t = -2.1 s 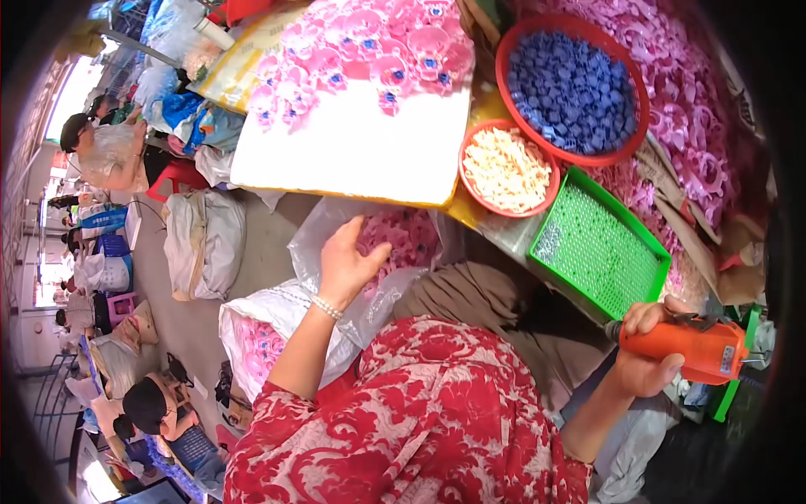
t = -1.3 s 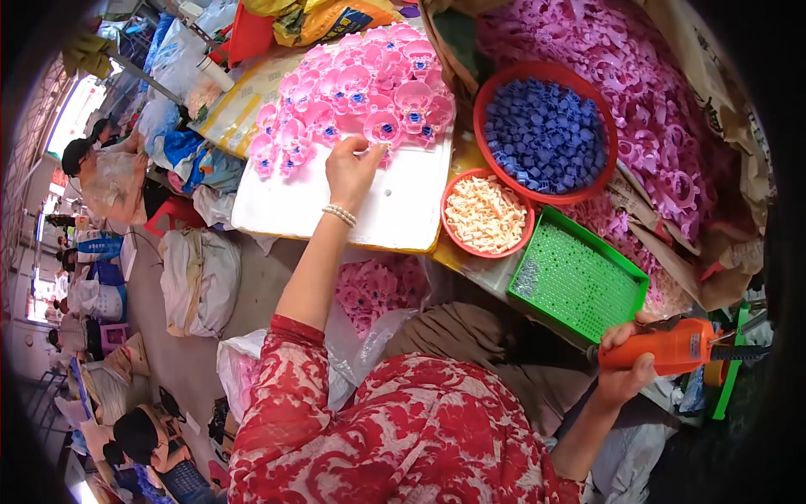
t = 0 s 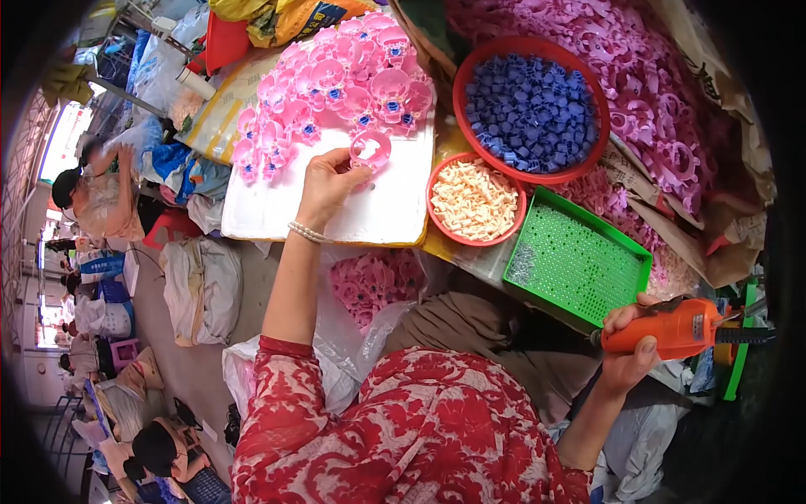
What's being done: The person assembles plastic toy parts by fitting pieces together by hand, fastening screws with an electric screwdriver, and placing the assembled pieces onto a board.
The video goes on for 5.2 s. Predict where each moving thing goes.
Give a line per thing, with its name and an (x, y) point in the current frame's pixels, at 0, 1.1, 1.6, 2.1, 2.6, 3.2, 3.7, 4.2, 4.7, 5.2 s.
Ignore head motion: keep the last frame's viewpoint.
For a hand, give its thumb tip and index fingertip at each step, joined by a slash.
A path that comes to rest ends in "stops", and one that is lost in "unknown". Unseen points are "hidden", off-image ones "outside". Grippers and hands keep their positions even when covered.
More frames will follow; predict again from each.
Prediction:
orange electric screwdriver: (664, 330) (669, 266) (677, 248) (667, 180) (492, 86) stops
pink bear-shaped toy shell: (369, 151) (363, 155) (383, 182) (349, 201) (360, 214) (351, 213) (365, 221) (372, 236) (388, 242) (391, 253)
small pink toy arm: hidden hidden (359, 140) (359, 140) (359, 140) (357, 144) (361, 165) (365, 169) (366, 170) (363, 178)
left hand: (370, 168)/(368, 153) (357, 163)/(366, 155) (377, 192)/(387, 173) (347, 217)/(322, 194) (348, 230)/(329, 203) (335, 232)/(324, 205) (324, 227)/(338, 209) (335, 234)/(345, 213) (355, 249)/(352, 223) (357, 253)/(360, 229)
right hand: (652, 344)/(646, 292) (669, 269)/(660, 239) (674, 245)/(668, 221) (675, 208)/(692, 196) (363, 135)/(367, 134) (360, 147)/(364, 145) (372, 170)/(377, 168) (379, 163)/(380, 161) (380, 170)/(383, 169) (371, 175)/(372, 171)

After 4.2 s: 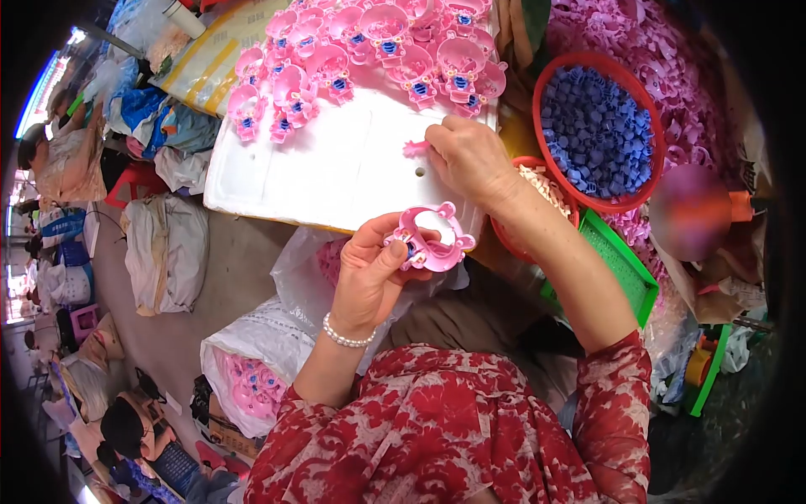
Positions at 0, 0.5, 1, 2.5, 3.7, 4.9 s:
pink bear-shaped toy shell: (429, 239) (447, 250) (449, 264) (510, 356) (494, 347) (544, 365)
small pink toy arm: (416, 149) (417, 151) (412, 161) (554, 333) (548, 323) (556, 330)
left hand: (399, 241)/(408, 210) (422, 261)/(415, 225) (423, 266)/(424, 234) (483, 365)/(529, 321) (462, 344)/(516, 309) (535, 356)/(550, 331)
right hand: (438, 148)/(440, 145) (440, 156)/(444, 156) (430, 161)/(429, 155) (565, 341)/(576, 328) (557, 339)/(568, 330) (563, 351)/(566, 344)

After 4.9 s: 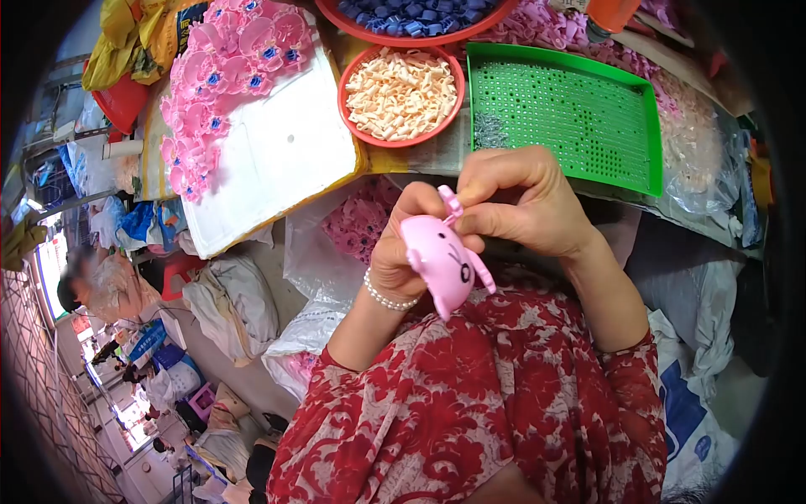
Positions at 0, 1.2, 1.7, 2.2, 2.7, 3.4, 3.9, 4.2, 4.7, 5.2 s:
pink bear-shaped toy shell: (438, 258) (476, 196) (488, 199) (518, 243) (518, 234) (509, 219) (498, 216) (498, 219) (497, 222) (508, 227)
small pink toy arm: (450, 205) (475, 155) (476, 180) (506, 206) (506, 214) hidden hidden hidden hidden hidden
left hand: (404, 253)/(431, 211) (442, 209)/(467, 177) (466, 207)/(480, 179) (491, 241)/(507, 211) (491, 234)/(504, 207) (483, 225)/(491, 195) (491, 245)/(489, 199) (492, 242)/(488, 198) (494, 245)/(486, 202) (505, 255)/(500, 203)
right hand: (461, 228)/(465, 217) (522, 218)/(508, 196) (522, 203)/(513, 197) (523, 201)/(501, 184) (523, 205)/(504, 195) (529, 211)/(528, 172) (514, 200)/(511, 160) (516, 204)/(513, 169) (522, 207)/(521, 169) (500, 471)/(469, 425)

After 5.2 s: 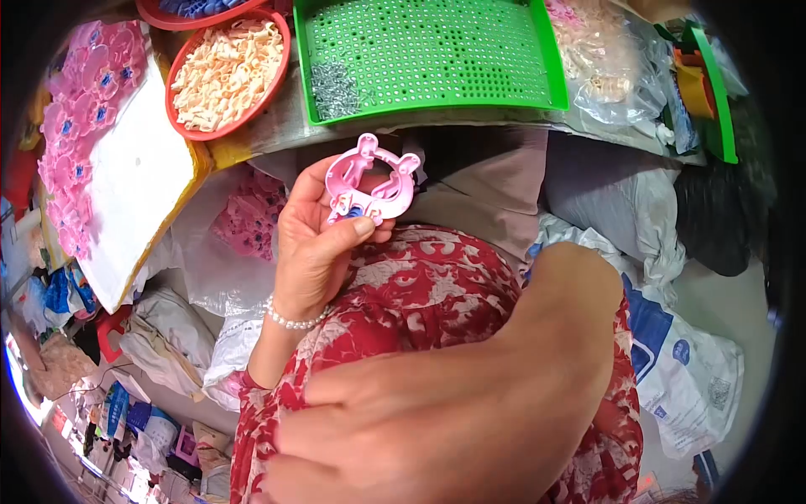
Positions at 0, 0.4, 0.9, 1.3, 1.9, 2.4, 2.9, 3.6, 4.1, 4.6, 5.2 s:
orange electric screwdriver: hidden hidden hidden hidden hidden (634, 1) (610, 16) (604, 23) (615, 22) hidden (113, 235)
pink bear-shaped toy shell: (369, 186) (364, 176) (368, 163) (341, 165) (357, 137) (375, 122) (363, 102) (370, 108) (368, 106) (375, 113) (379, 118)
left hand: (372, 221)/(354, 160) (366, 211)/(353, 155) (366, 200)/(356, 134) (341, 205)/(334, 139) (350, 174)/(342, 121) (372, 159)/(360, 112) (362, 145)/(348, 100) (366, 153)/(351, 105) (357, 148)/(350, 107) (366, 149)/(358, 106) unknown
right hand: outside/(341, 474) outside unknown

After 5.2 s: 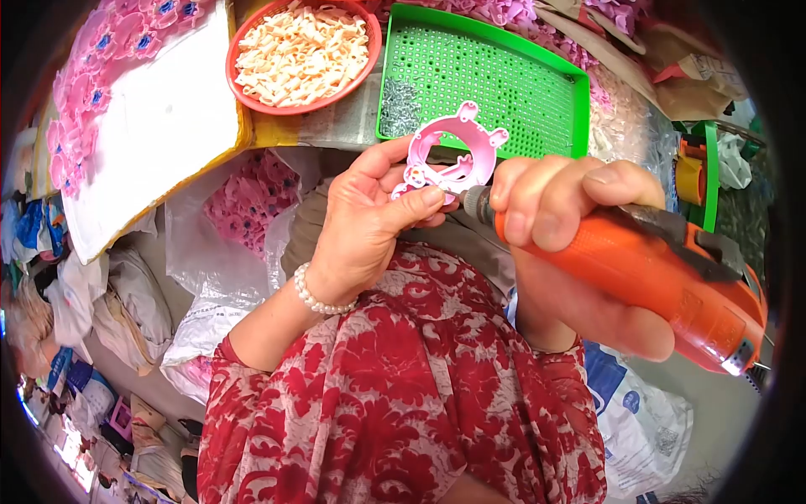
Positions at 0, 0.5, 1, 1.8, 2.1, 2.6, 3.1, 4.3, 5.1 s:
orange electric screwdriver: (630, 268) (610, 305) (635, 325) (637, 189) (633, 161) (676, 261) (631, 285) (633, 287) (656, 275)
pink bear-shaped toy shell: (451, 155) (451, 158) (463, 178) (484, 202) (487, 200) (487, 199) (485, 199) (479, 204) (282, 216)
small pink toy arm: hidden (427, 138) (436, 155) (465, 177) (468, 173) (468, 174) (470, 176) (465, 185) hidden
right hand: (652, 375)/(620, 176) (590, 389)/(561, 201) (624, 407)/(603, 246) unknown

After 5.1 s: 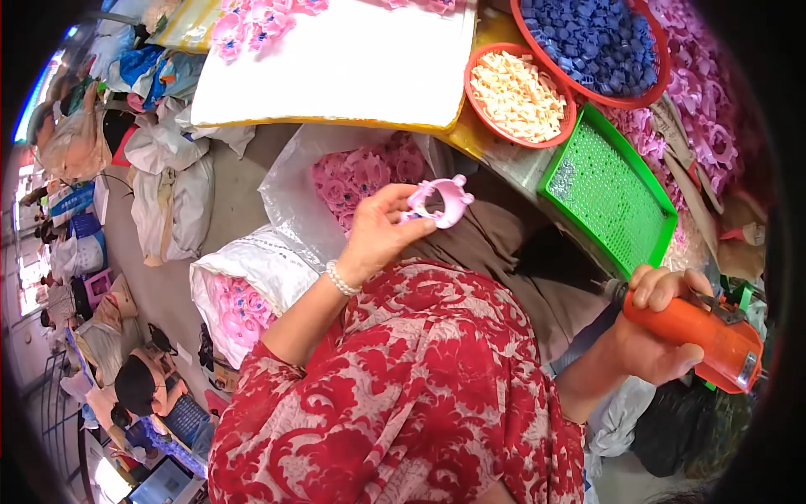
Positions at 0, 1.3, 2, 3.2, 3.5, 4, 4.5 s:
orange electric screwdriver: (693, 330) (700, 314) (697, 311) (706, 315) (718, 297) (700, 276) (693, 276)
pink bear-shaped toy shell: (268, 21) (268, 21) (264, 8) (479, 113) (513, 190) (552, 243) (556, 244)
left hand: (431, 223)/(425, 192) (285, 6)/(254, 34) (282, 10)/(261, 32) (488, 154)/(493, 104) (528, 236)/(538, 185) (558, 273)/(565, 245) (558, 272)/(563, 243)
right hand: (696, 375)/(699, 265) (695, 335)/(687, 248) (693, 327)/(684, 254) (700, 325)/(694, 257) (713, 309)/(701, 244) (695, 284)/(681, 226) (687, 283)/(674, 228)

